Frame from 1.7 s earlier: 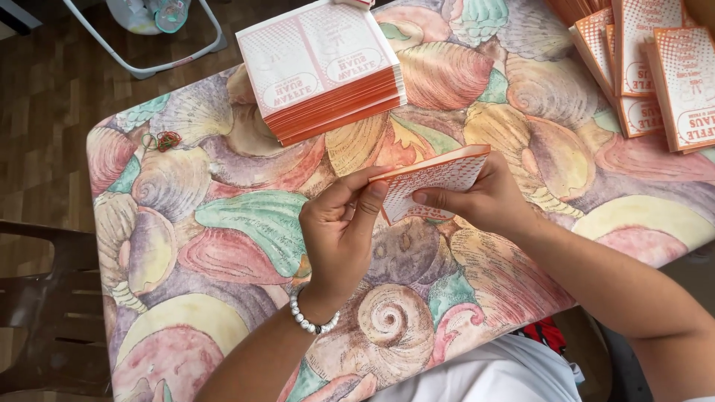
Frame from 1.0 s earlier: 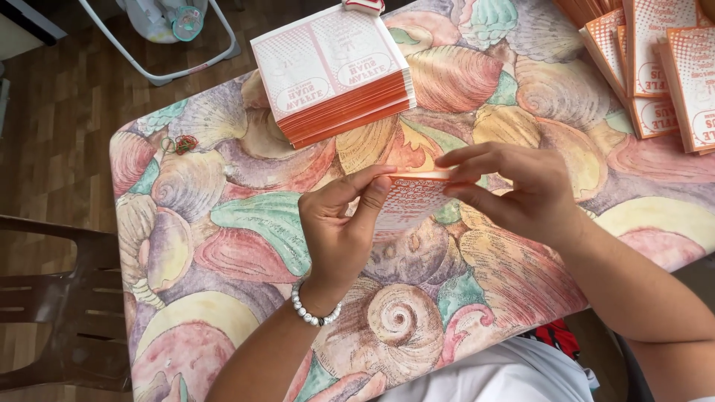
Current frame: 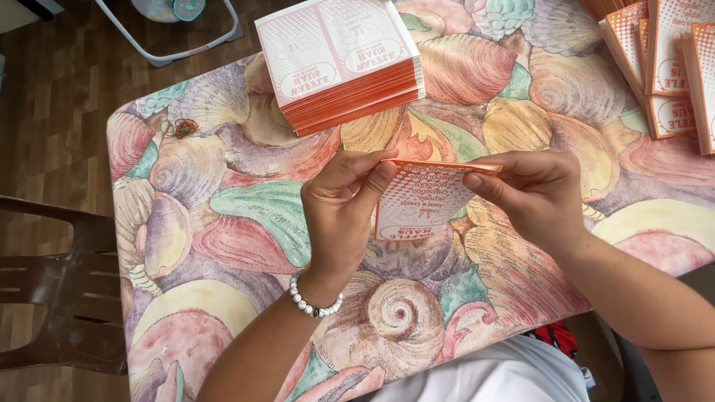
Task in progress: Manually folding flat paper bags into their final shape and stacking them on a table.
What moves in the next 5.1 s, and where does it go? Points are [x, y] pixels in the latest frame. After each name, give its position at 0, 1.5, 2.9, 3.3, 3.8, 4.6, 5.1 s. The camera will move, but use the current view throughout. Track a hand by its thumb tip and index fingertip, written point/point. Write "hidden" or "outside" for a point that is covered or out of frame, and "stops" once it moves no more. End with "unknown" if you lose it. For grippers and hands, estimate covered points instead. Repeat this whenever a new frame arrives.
folded orange and white paper bag: [428, 197] [448, 193] [445, 176] [446, 179] [442, 173] stops
left hand: [392, 169]/[392, 154] [404, 180]/[402, 174] [389, 203]/[389, 181] [391, 201]/[388, 191] [405, 206]/[406, 173] [410, 209]/[408, 162] [409, 208]/[406, 161]
right hand: [469, 182]/[471, 169] [498, 184]/[513, 167] [415, 213]/[422, 212] [423, 217]/[437, 220] [436, 213]/[432, 212] [504, 207]/[481, 201] [494, 206]/[480, 194]

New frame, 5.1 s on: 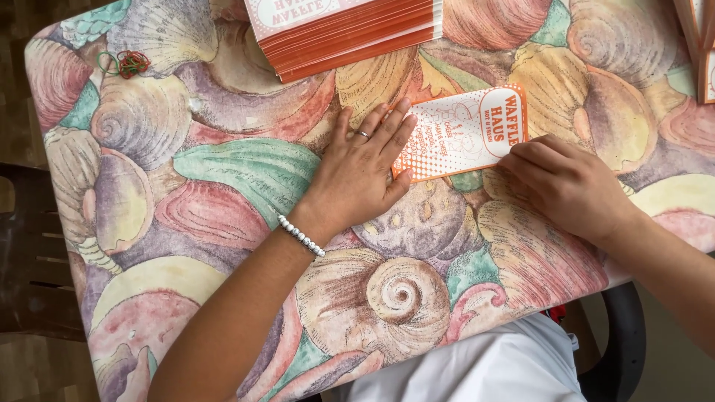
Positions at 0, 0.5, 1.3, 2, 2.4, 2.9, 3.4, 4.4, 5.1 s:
folded orange and white paper bag: [458, 132] [452, 132] [452, 128] [456, 129] [452, 132] [454, 107] [527, 174] outside outside
bunch of unfolded printed paper bag sheets: [313, 7] [313, 7] [313, 7] [313, 7] [313, 7] [313, 7] [313, 7] [313, 7] outside
left hand: [416, 173]/[415, 114] [406, 173]/[412, 119] [417, 170]/[414, 111] [411, 174]/[404, 116] [400, 118]/[395, 108] [378, 98]/[379, 93] [440, 142]/[442, 142] [289, 15]/[285, 13] [279, 3]/outside
right hand: [514, 173]/[499, 157] [447, 129]/[433, 116] [483, 178]/[478, 164] [459, 108]/[443, 104] [470, 105]/[467, 106] [650, 64]/[639, 56] [498, 145]/[510, 150] [321, 22]/outside outside

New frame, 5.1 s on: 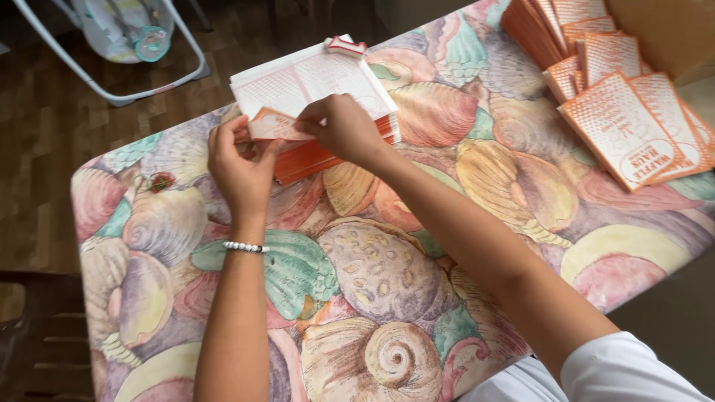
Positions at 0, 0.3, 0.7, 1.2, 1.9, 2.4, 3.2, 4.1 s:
bunch of unfolded printed paper bag sheets: [311, 92] [311, 93] [312, 96] [310, 94] [305, 100] [306, 101] [376, 125] [402, 144]
left hand: [283, 141]/[246, 120] [278, 141]/[275, 142] [276, 139]/[277, 141] [275, 141]/[271, 142] [265, 139]/[234, 111] [262, 139]/[261, 135] [304, 163]/[314, 164] [336, 171]/[341, 169]
right hand: [299, 127]/[296, 122] [310, 115]/[309, 112] [296, 139]/[293, 141] [295, 122]/[299, 127] [290, 126]/[295, 124] [325, 50]/[324, 28] [434, 88]/[419, 98] [450, 158]/[460, 122]

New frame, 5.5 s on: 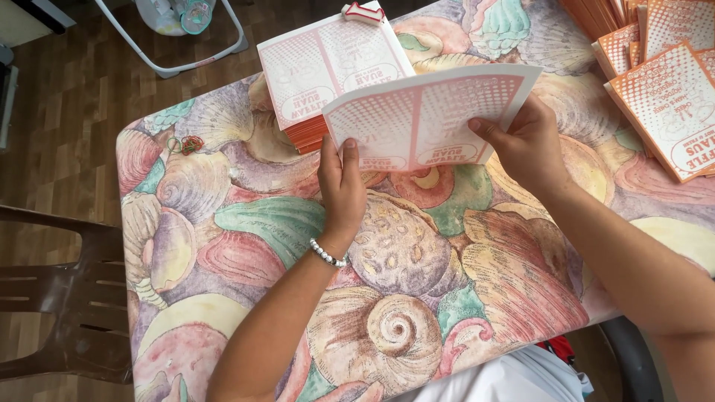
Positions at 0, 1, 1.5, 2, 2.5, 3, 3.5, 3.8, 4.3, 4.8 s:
bunch of unfolded printed paper bag sheets: [422, 121] [420, 123] [422, 153] [438, 250] [439, 246] [436, 246] [436, 248] stops
left hand: [347, 146]/[356, 138] [347, 147]/[357, 150] [350, 166]/[367, 160] [353, 206]/[357, 196] [362, 208]/[367, 203] [357, 203]/[363, 207] [371, 212]/[376, 206] [376, 206]/[364, 216] [378, 214]/[364, 222] [371, 220]/[382, 196]
right hand: [470, 126]/[483, 104] [461, 122]/[527, 67] [395, 105]/[418, 110] [409, 193]/[406, 186] [412, 195]/[407, 195] [430, 194]/[408, 197] [421, 212]/[404, 204] [421, 214]/[410, 203] [421, 214]/[387, 203] [425, 220]/[387, 205]

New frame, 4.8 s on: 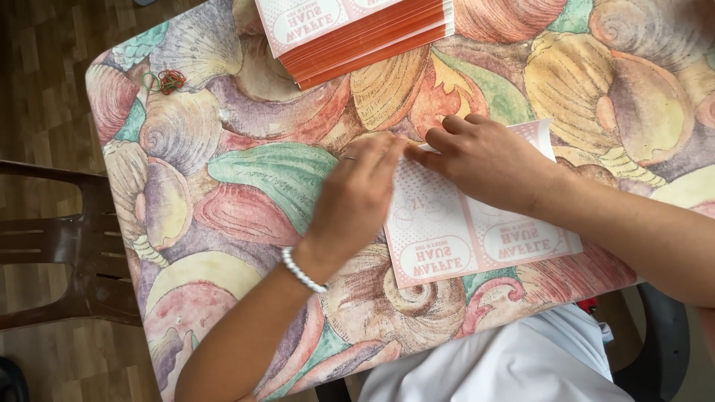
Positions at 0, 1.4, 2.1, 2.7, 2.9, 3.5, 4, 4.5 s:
bunch of unfolded printed paper bag sheets: [469, 203] [473, 203] [468, 203] [472, 204] [472, 205] [466, 206] [463, 202] [502, 192]
left hand: [389, 167]/[403, 138] [421, 174]/[447, 134] [421, 174]/[445, 139] [427, 174]/[449, 138] [403, 173]/[418, 157] [396, 178]/[416, 156] [486, 152]/[466, 134] [516, 138]/[498, 137]
right hand: [452, 166]/[407, 148] [503, 136]/[510, 146] [544, 132]/[522, 132] [487, 149]/[486, 149] [502, 154]/[496, 149] [481, 155]/[477, 153] [530, 136]/[535, 141] [616, 59]/[604, 64]

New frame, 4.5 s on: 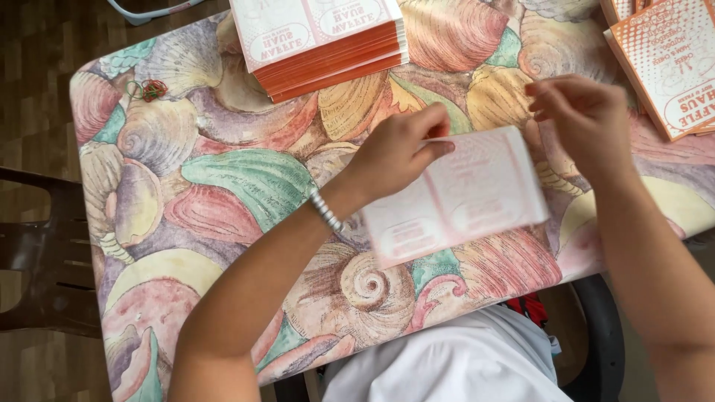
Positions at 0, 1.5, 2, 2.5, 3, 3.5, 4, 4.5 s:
bunch of unfolded printed paper bag sheets: [444, 192] [371, 198] [373, 196] stops
left hand: [453, 147]/[438, 144] [318, 201]/[292, 176] [317, 200]/[295, 161] [320, 197]/[296, 156] [318, 199]/[295, 163] [320, 199]/[297, 159] [320, 200]/[296, 161] [317, 194]/[297, 136]
right hand: [534, 87]/[526, 91] [299, 150]/[292, 145] [308, 153]/[302, 147] [300, 153]/[302, 152] [321, 158]/[328, 158] [322, 155]/[331, 161] [321, 157]/[327, 160] [329, 155]/[332, 160]

